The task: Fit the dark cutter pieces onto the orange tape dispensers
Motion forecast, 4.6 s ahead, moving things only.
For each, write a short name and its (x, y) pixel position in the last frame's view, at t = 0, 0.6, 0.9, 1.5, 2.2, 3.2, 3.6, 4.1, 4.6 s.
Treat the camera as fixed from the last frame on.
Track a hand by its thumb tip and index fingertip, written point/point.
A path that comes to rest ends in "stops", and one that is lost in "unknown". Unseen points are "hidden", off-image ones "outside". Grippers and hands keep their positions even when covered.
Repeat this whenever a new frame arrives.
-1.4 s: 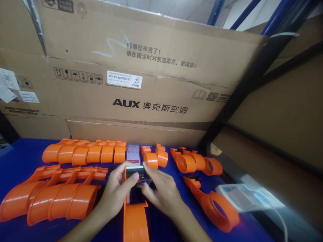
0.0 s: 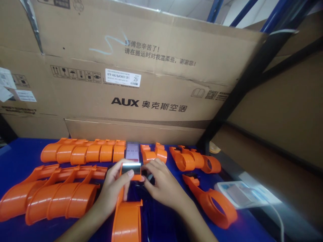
orange tape dispenser: (127, 210) (131, 209) (130, 209) (129, 208) (130, 208) (136, 212) (134, 211) (128, 206) (129, 205)
black cutter cover: (132, 169) (132, 170) (141, 169) hidden hidden hidden hidden hidden hidden
serrated metal blade: hidden hidden (129, 164) (130, 163) (131, 164) (138, 169) (141, 167) (160, 157) (152, 168)
left hand: (134, 169)/(135, 168) (136, 169)/(137, 169) (133, 168)/(135, 167) (132, 168)/(134, 164) (135, 168)/(137, 163) (142, 175)/(144, 172) (141, 173)/(141, 172) (132, 166)/(134, 163) (131, 165)/(133, 163)
right hand: (144, 176)/(141, 173) (146, 177)/(138, 166) (150, 173)/(145, 165) (152, 172)/(148, 169) (152, 164)/(150, 169) (147, 170)/(149, 173) (149, 167)/(151, 171) (167, 155)/(167, 159) (158, 162)/(156, 163)

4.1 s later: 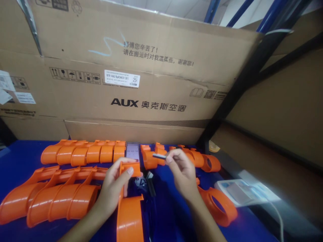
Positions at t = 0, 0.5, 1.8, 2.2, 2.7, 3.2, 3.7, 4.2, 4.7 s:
orange tape dispenser: (130, 206) (130, 206) (144, 165) (177, 147) (172, 152) (172, 154) (171, 159) stops
serrated metal blade: (160, 157) (153, 168) hidden (150, 174) stops
left hand: (133, 166)/(135, 163) (131, 166)/(134, 163) (117, 154)/(120, 147) (119, 156)/(126, 153) (125, 160)/(128, 159) (127, 162)/(130, 162) (130, 163)/(133, 165) (143, 175)/(144, 177) (143, 175)/(144, 179)
right hand: (167, 155)/(168, 159) (159, 162)/(156, 163) (151, 180)/(157, 158) (174, 149)/(182, 142) (170, 153)/(176, 146) (172, 152)/(176, 148) (179, 150)/(179, 145) (183, 155)/(185, 150) (180, 152)/(184, 150)

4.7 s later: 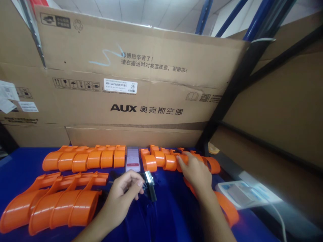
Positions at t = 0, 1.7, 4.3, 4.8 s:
orange tape dispenser: (182, 161) (140, 204) (102, 197) (110, 201)
small dark blue plastic flap: hidden (139, 183) (116, 154) hidden
black cutter cover: hidden (136, 162) (108, 153) (117, 157)
left hand: (142, 179)/(143, 183) (127, 173)/(132, 164) (99, 154)/(110, 165) unknown
right hand: (179, 155)/(183, 152) (148, 173)/(145, 167) (133, 191)/(132, 183) (126, 198)/(122, 189)

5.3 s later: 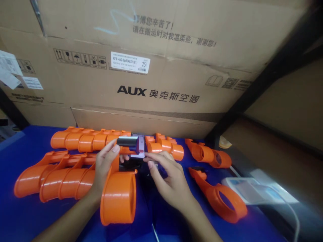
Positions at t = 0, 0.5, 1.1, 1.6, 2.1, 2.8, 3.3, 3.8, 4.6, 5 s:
orange tape dispenser: (124, 191) (133, 196) (142, 197) (136, 194) (140, 197) (122, 193) (118, 197) (132, 198) (130, 192) (133, 195)
small dark blue plastic flap: hidden hidden hidden hidden (145, 174) (168, 152) (151, 166) hidden hidden hidden
black cutter cover: (132, 147) (141, 152) (142, 156) (138, 153) (139, 156) (130, 150) (124, 151) (136, 156) (141, 161) hidden
right hand: (151, 163)/(145, 155) (152, 165)/(150, 150) (153, 165)/(149, 150) (151, 166)/(146, 147) (153, 168)/(147, 148) (171, 153)/(163, 151) (146, 162)/(143, 159) (155, 160)/(150, 152) (148, 162)/(143, 154) (150, 161)/(142, 156)

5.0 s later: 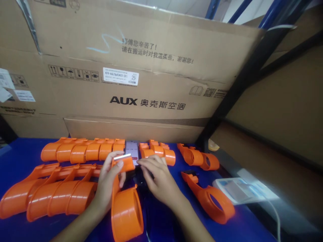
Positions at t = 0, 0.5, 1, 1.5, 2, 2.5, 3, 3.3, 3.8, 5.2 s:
orange tape dispenser: (126, 203) (131, 210) (131, 209) (127, 204) (124, 203) (125, 202) (133, 173) (168, 141) (181, 149) (183, 156)
serrated metal blade: (122, 157) (134, 166) (136, 166) (144, 162) (148, 168) (148, 174) stops
left hand: (123, 158)/(124, 153) (136, 171)/(133, 159) (136, 171)/(132, 165) (131, 164)/(127, 163) (127, 161)/(124, 161) (127, 161)/(125, 160) (115, 152)/(112, 148) (116, 154)/(119, 149) (127, 161)/(128, 159) (142, 183)/(143, 185)
right hand: (142, 168)/(135, 163) (144, 167)/(140, 165) (142, 166)/(141, 168) (151, 161)/(151, 164) (152, 165)/(151, 170) (153, 168)/(152, 171) (140, 197)/(142, 163) (171, 149)/(175, 142) (179, 146)/(189, 144) unknown

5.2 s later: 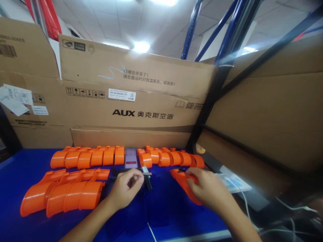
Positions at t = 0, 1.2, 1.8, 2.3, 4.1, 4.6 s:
orange tape dispenser: hidden (134, 187) (138, 187) (139, 189) (131, 193) (140, 192)
left hand: (143, 177)/(143, 180) (127, 159)/(129, 156) (131, 162)/(130, 157) (135, 164)/(131, 154) (130, 162)/(129, 156) (135, 167)/(133, 158)

